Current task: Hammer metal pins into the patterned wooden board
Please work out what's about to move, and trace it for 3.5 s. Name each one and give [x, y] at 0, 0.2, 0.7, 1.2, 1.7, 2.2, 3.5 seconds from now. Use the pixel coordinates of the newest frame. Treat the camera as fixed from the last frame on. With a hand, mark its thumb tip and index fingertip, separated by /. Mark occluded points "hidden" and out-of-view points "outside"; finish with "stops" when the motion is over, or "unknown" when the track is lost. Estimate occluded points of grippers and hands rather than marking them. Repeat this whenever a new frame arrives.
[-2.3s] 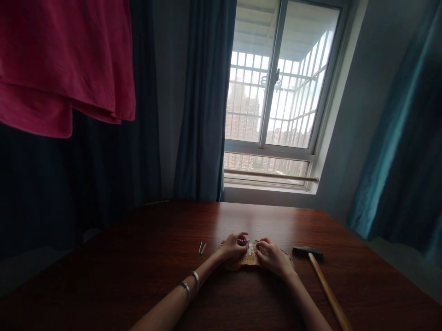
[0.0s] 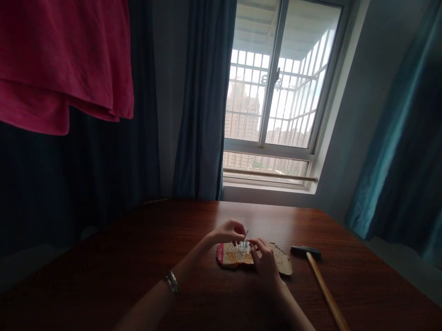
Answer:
thin metal pin: [246, 234] [253, 238] [254, 236] [260, 235] [251, 240] [249, 240] hidden
left hand: [246, 239]/[244, 239] [254, 242]/[253, 243] [254, 239]/[253, 239] [241, 222]/[242, 223] [243, 230]/[244, 228] [245, 237]/[246, 231] [252, 243]/[250, 243]
right hand: [253, 245]/[248, 244] [253, 244]/[249, 244] [256, 242]/[253, 238] [259, 238]/[257, 238] [253, 240]/[251, 240] [252, 241]/[249, 242] [252, 244]/[249, 247]

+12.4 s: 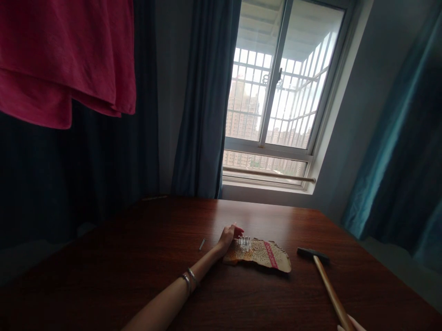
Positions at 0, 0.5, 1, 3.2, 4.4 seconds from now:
left hand: [236, 222]/[244, 232] [237, 223]/[244, 232] [238, 223]/[244, 233] [212, 243]/[207, 239] [208, 240]/[205, 239]

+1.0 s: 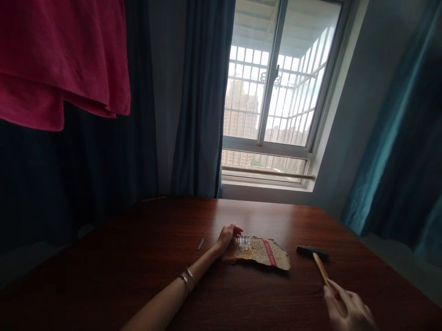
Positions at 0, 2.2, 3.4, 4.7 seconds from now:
thin metal pin: [200, 244] hidden hidden [252, 230]
left hand: [237, 222]/[243, 232] [211, 242]/[206, 238] [206, 239]/[203, 238] [253, 234]/[252, 237]
right hand: [326, 293]/[328, 283] [259, 244]/[262, 253] [260, 241]/[262, 251] [254, 237]/[251, 233]

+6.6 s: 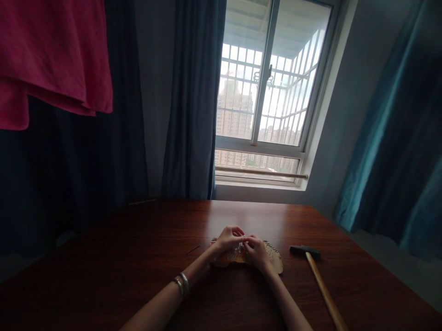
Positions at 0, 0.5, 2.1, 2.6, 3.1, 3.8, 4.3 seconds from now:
hammer with wooden handle: [317, 273] [317, 273] hidden hidden hidden [253, 255] [253, 253]

